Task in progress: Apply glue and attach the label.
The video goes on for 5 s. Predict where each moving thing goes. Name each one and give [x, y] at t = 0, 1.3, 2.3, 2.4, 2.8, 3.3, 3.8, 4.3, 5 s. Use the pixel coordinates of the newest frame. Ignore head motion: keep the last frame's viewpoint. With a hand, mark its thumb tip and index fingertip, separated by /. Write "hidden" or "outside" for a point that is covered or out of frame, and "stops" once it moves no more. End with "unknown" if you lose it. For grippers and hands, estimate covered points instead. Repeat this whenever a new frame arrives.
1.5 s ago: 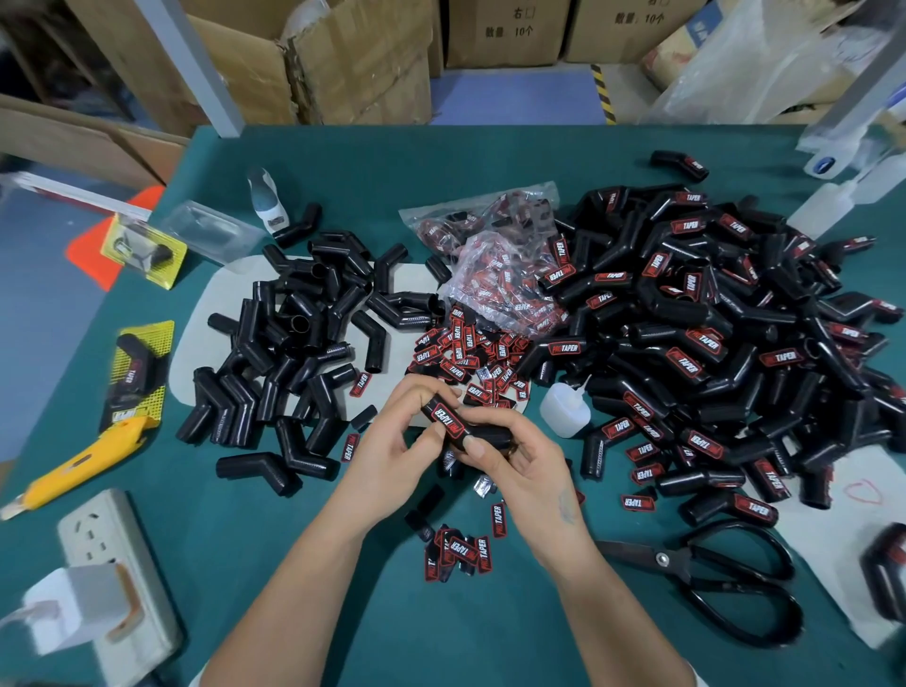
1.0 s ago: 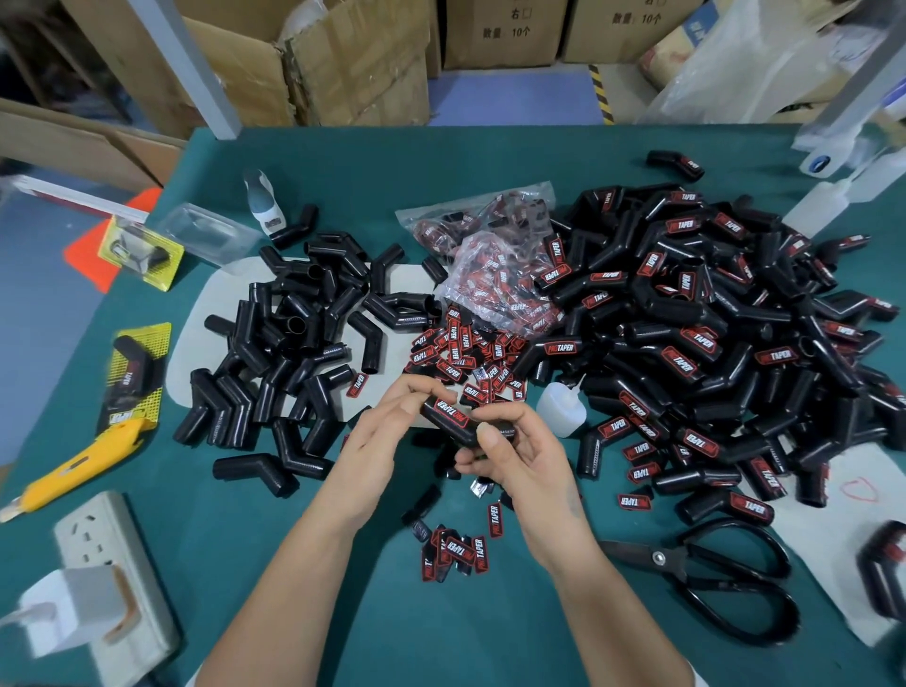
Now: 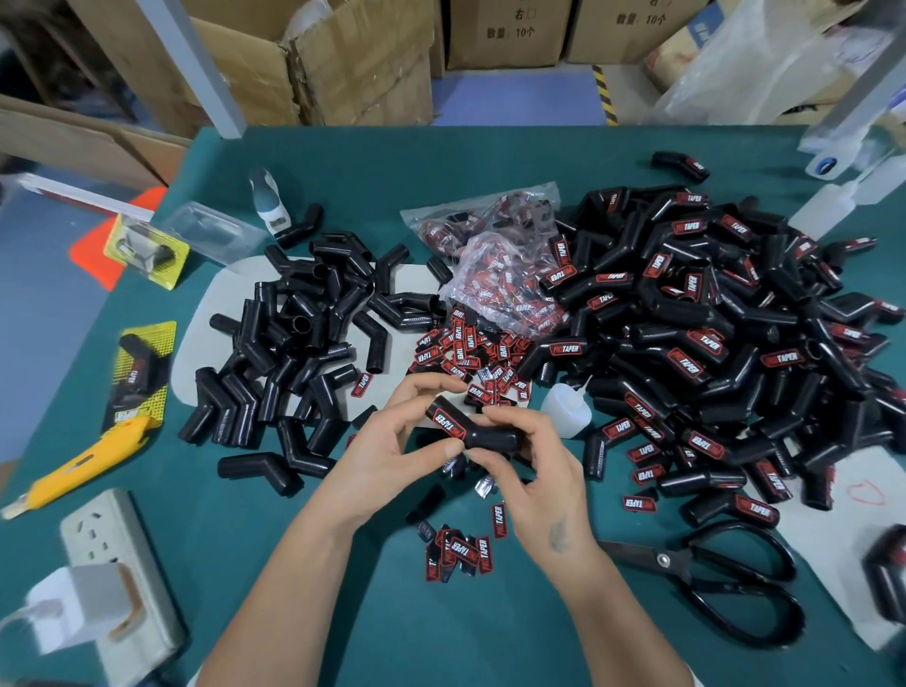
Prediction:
black elbow pipe fitting with red label: [469, 432] [458, 476] [455, 467] [455, 467] [453, 469] [452, 474] [456, 461] [460, 460] [461, 440]
left hand: [463, 434]/[476, 419] [456, 461]/[466, 456] [444, 449]/[449, 443] [442, 449]/[447, 441] [448, 452]/[452, 450] [448, 459]/[447, 459] [452, 458]/[453, 456] [445, 434]/[450, 454] [428, 405]/[435, 427]
right hand: [476, 446]/[488, 406] [458, 457]/[467, 462] [480, 446]/[467, 445] [483, 441]/[465, 442] [459, 466]/[468, 463] [461, 469]/[471, 467] [463, 455]/[470, 455] [469, 448]/[475, 450] [481, 436]/[462, 426]

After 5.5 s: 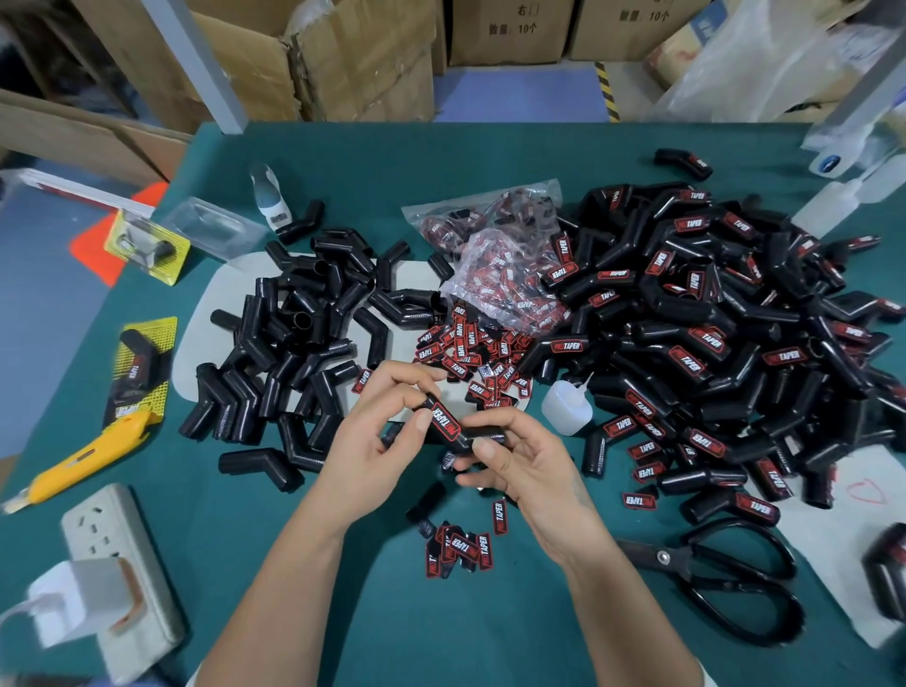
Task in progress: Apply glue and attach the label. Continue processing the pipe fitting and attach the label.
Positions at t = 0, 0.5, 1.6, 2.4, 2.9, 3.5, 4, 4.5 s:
black elbow pipe fitting with red label: [460, 435] [459, 433] [456, 422] [570, 400] hidden hidden hidden hidden
plain black elbow pipe fitting: [401, 314] [401, 314] [401, 314] [401, 314] [401, 314] [395, 328] [429, 421] [435, 426]
white plastic glue bottle: [566, 407] [566, 407] [566, 407] [566, 407] [566, 407] [562, 404] [537, 446] [518, 452]
left hand: [424, 402]/[429, 417] [428, 403]/[441, 409] [459, 425]/[471, 399] [447, 402]/[476, 377] [433, 384]/[446, 367] [390, 338]/[388, 321] [434, 398]/[452, 368] [449, 403]/[461, 376]
right hand: [474, 433]/[463, 420] [473, 435]/[468, 417] [497, 426]/[508, 414] [612, 414]/[633, 416] [744, 325]/[782, 286] [560, 417]/[571, 382] [540, 441]/[525, 409] [506, 456]/[509, 423]

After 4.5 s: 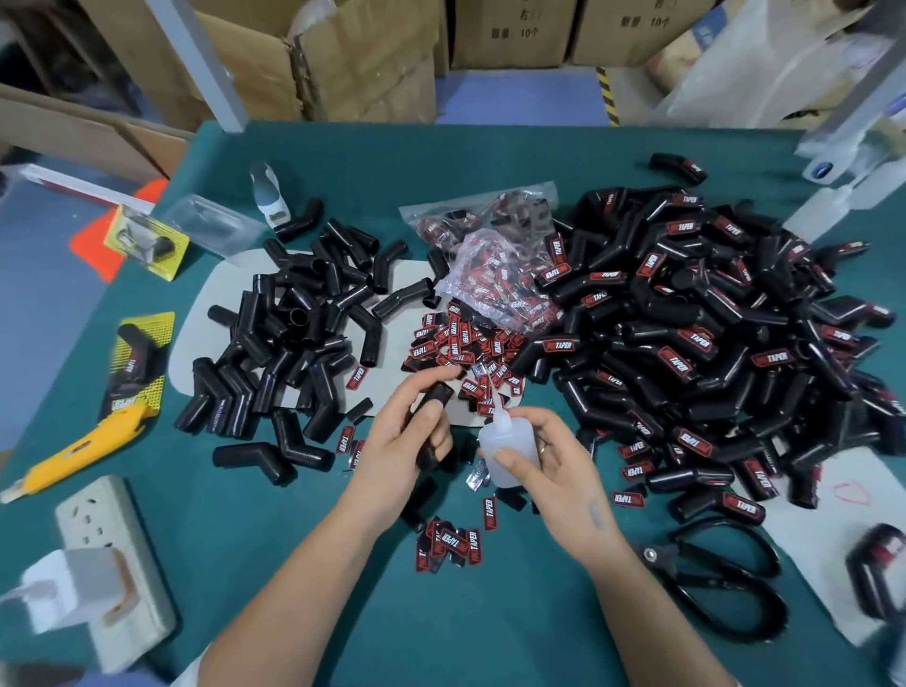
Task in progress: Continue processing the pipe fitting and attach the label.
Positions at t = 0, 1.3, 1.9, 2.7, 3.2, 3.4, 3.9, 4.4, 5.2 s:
plain black elbow pipe fitting: [426, 421] [444, 424] [436, 415] [437, 405] stops
white plastic glue bottle: [508, 448] [567, 424] [578, 422] [575, 437] [571, 441] [574, 443] [566, 448] stops
left hand: [441, 400]/[454, 374] [448, 440]/[470, 377] [449, 432]/[456, 369] [443, 408]/[455, 378] [445, 409]/[457, 381] [444, 408]/[458, 380] stops
right hand: [497, 452]/[500, 420] [553, 427]/[555, 410] [562, 434]/[572, 417] [556, 442]/[573, 415] [553, 446]/[567, 422] [557, 448]/[572, 427] [550, 452]/[566, 426] [548, 460]/[561, 435] [550, 457]/[562, 434]

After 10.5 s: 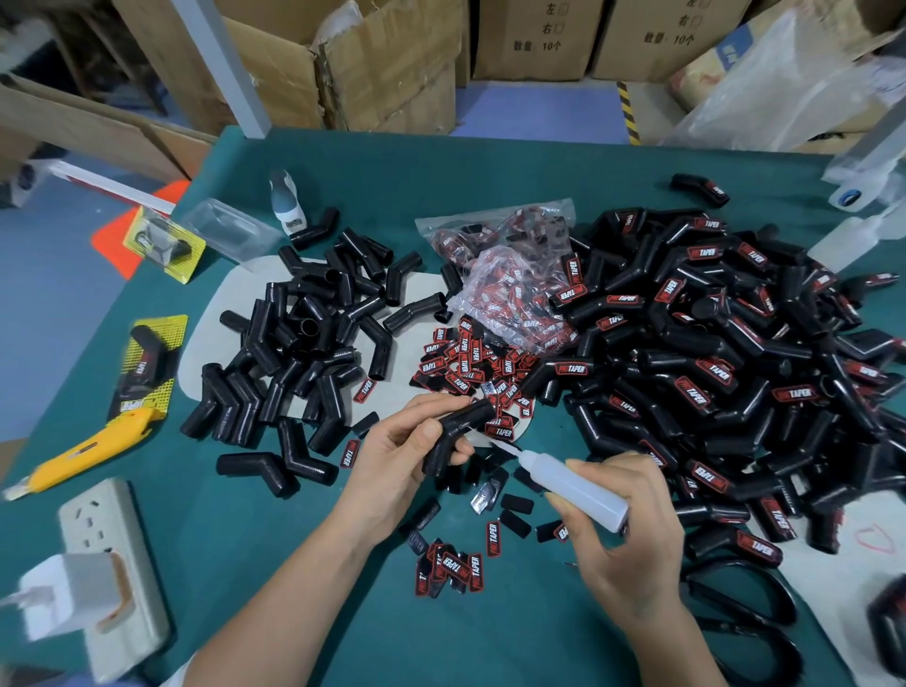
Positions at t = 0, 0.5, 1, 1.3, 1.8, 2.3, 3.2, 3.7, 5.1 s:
left hand: [441, 417]/[463, 402] [444, 421]/[464, 402] [449, 427]/[465, 404] [450, 430]/[465, 404] [453, 435]/[467, 405] [458, 437]/[466, 406] [452, 434]/[464, 406] [448, 428]/[464, 404] [444, 423]/[465, 404]
right hand: [559, 486]/[577, 463] [573, 483]/[581, 461] [563, 486]/[579, 464] [573, 483]/[583, 462] [574, 485]/[584, 463] [571, 483]/[592, 461] [576, 486]/[594, 459] [576, 485]/[595, 460] [572, 482]/[586, 461]

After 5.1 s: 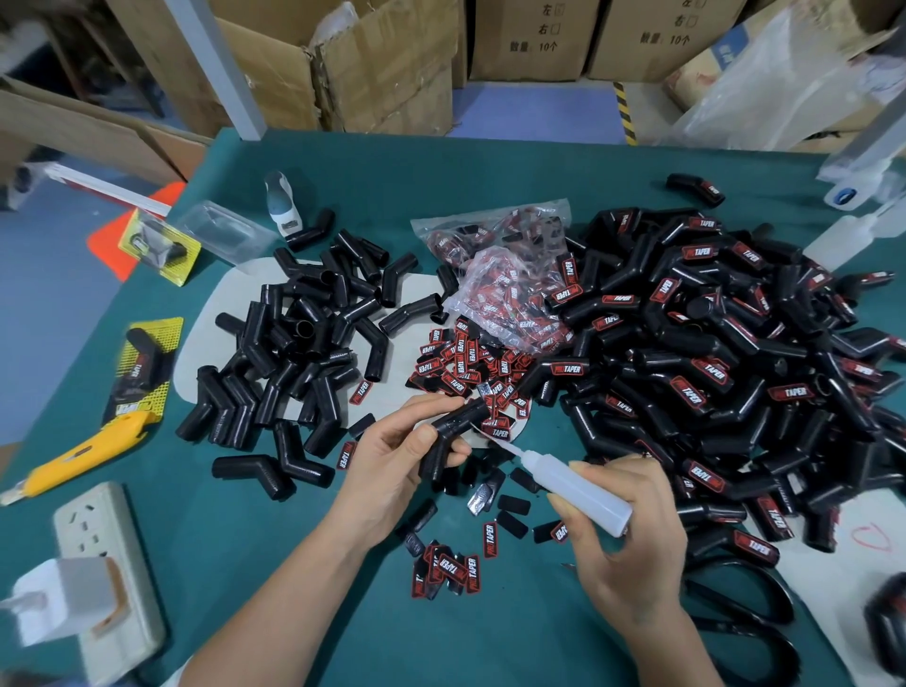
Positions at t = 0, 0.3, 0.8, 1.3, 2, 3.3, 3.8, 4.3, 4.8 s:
left hand: [439, 424]/[460, 405] [440, 423]/[461, 404] [439, 424]/[460, 405] [440, 425]/[461, 405] [447, 431]/[463, 406] [442, 428]/[460, 405] [426, 420]/[450, 398] stops
right hand: [567, 483]/[581, 462] [560, 491]/[578, 465] [567, 491]/[583, 464] [574, 483]/[583, 460] [571, 490]/[577, 466] [581, 484]/[588, 465] [563, 486]/[590, 454] [549, 488]/[567, 457] [548, 489]/[562, 457]

